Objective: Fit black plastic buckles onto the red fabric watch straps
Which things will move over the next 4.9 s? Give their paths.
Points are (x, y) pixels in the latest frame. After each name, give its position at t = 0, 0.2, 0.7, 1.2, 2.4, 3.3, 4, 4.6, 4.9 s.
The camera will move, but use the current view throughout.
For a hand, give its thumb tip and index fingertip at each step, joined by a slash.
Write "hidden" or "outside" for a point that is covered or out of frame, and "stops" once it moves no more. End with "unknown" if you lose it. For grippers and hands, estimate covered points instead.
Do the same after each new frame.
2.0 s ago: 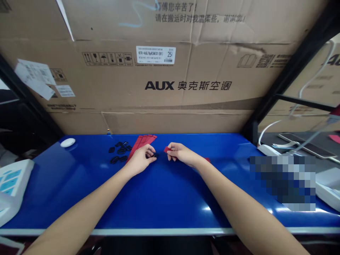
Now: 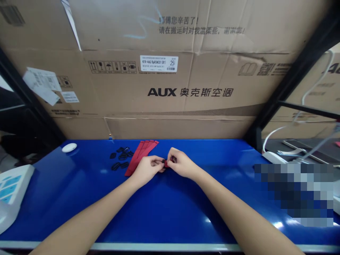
red fabric watch strap: (167, 164) (167, 163) (170, 159) (164, 152) (160, 157) (160, 156) (159, 158) (165, 161) (167, 166)
black plastic slider buckle: hidden hidden hidden (171, 153) hidden hidden hidden hidden (166, 158)
black plastic buckle: (164, 164) (165, 163) (164, 161) (151, 152) hidden hidden hidden hidden (166, 155)
left hand: (167, 165)/(166, 162) (167, 162)/(166, 161) (167, 164)/(163, 162) (148, 151)/(147, 150) (160, 153)/(162, 152) unknown
right hand: (169, 162)/(170, 163) (168, 161)/(169, 162) (175, 159)/(172, 153) (180, 152)/(181, 151) (160, 160)/(162, 162) (162, 157)/(163, 160) (160, 159)/(163, 158) (170, 163)/(165, 155) (182, 152)/(178, 146)

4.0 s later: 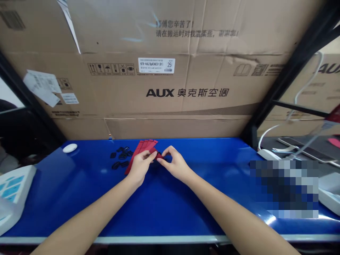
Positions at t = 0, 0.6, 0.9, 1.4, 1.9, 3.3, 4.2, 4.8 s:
red fabric watch strap: (158, 157) (163, 160) (165, 164) stops
left hand: (159, 153)/(156, 155) (158, 159)/(156, 159) (153, 160)/(156, 154) (149, 162)/(150, 153) (165, 173)/(166, 162) (161, 173)/(157, 160) (160, 173)/(157, 160) (157, 169)/(152, 159)
right hand: (159, 158)/(162, 156) (169, 161)/(163, 154) (180, 151)/(176, 146) (175, 171)/(177, 155) (171, 173)/(174, 158) (166, 174)/(172, 158) unknown

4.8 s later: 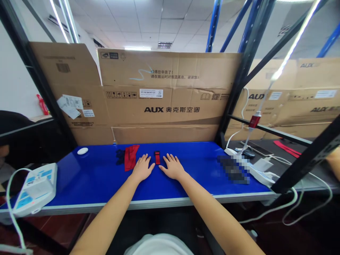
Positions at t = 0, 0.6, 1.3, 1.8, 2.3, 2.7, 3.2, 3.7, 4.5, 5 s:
red fabric watch strap: (157, 159) (161, 156) (183, 149) stops
red fabric watch strap: (134, 156) (134, 153) (157, 159) (165, 165) (167, 164) (168, 163) (167, 164) (169, 163) (162, 157) (164, 155)
black plastic buckle: (157, 152) (161, 151) (184, 146) stops
black plastic slider buckle: hidden hidden hidden hidden hidden (128, 156) (145, 163) (149, 164) (158, 156) (162, 152)
left hand: (153, 163)/(149, 157) (131, 159)/(128, 157) (150, 161)/(154, 161) (138, 155)/(140, 154) (121, 160)/(116, 159) (128, 156)/(129, 152) (147, 159)/(146, 158) (152, 163)/(150, 160) (139, 156)/(140, 153) (118, 156)/(118, 158)
right hand: (159, 166)/(164, 157) (164, 166)/(160, 160) (176, 158)/(172, 151) (170, 162)/(168, 160) (182, 158)/(176, 156) (197, 156)/(195, 150) (161, 165)/(161, 160) (157, 163)/(156, 165) (155, 158)/(153, 158) (160, 153)/(159, 155)

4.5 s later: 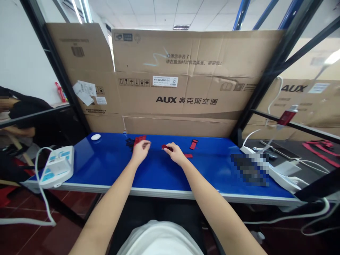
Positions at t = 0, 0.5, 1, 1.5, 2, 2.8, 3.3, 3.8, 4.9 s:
red fabric watch strap: (171, 149) (174, 147) (173, 152) (174, 154) (174, 155) (163, 155) (161, 154) (162, 149) (159, 149)
left hand: (148, 145)/(149, 143) (128, 144)/(128, 145) unknown
right hand: (164, 149)/(162, 149) (170, 144)/(168, 146) (166, 148)/(167, 152) (165, 152)/(165, 154) (165, 153)/(165, 155) (164, 154)/(166, 155) (163, 150)/(163, 150) (171, 150)/(172, 151) (159, 152)/(161, 157)

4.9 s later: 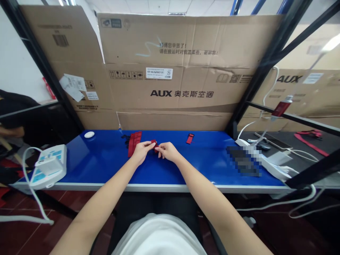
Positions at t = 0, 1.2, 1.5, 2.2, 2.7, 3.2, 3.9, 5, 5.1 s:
red fabric watch strap: (155, 145) (154, 145) (154, 145) (156, 146) (155, 146) (165, 147) (161, 145) stops
black plastic buckle: hidden hidden hidden hidden (161, 147) (165, 141) (161, 139) stops
left hand: (155, 144)/(156, 142) (156, 143)/(157, 143) (155, 142)/(156, 143) (155, 142)/(154, 143) (152, 142)/(149, 144) (162, 154)/(166, 148) (163, 155)/(164, 148) (158, 151)/(157, 144) (158, 151)/(157, 144)
right hand: (155, 148)/(157, 153) (155, 145)/(156, 149) (155, 147)/(155, 150) (154, 149)/(155, 142) (159, 149)/(157, 144) (167, 148)/(171, 136) (164, 154)/(168, 143) unknown

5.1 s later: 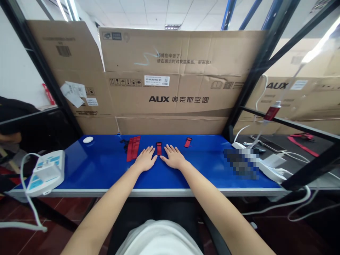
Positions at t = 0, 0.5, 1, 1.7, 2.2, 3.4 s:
red fabric watch strap: (159, 149) (159, 149) (159, 149) (159, 149) (177, 143) (185, 143)
red fabric watch strap: (136, 147) (136, 147) (136, 147) (137, 143) (140, 146) (171, 157)
black plastic buckle: (159, 144) (159, 144) (159, 144) (159, 144) (177, 139) (186, 139)
left hand: (157, 156)/(156, 149) (157, 156)/(156, 149) (157, 156)/(155, 149) (152, 152)/(145, 144) (149, 153)/(145, 148) (126, 141)/(123, 137)

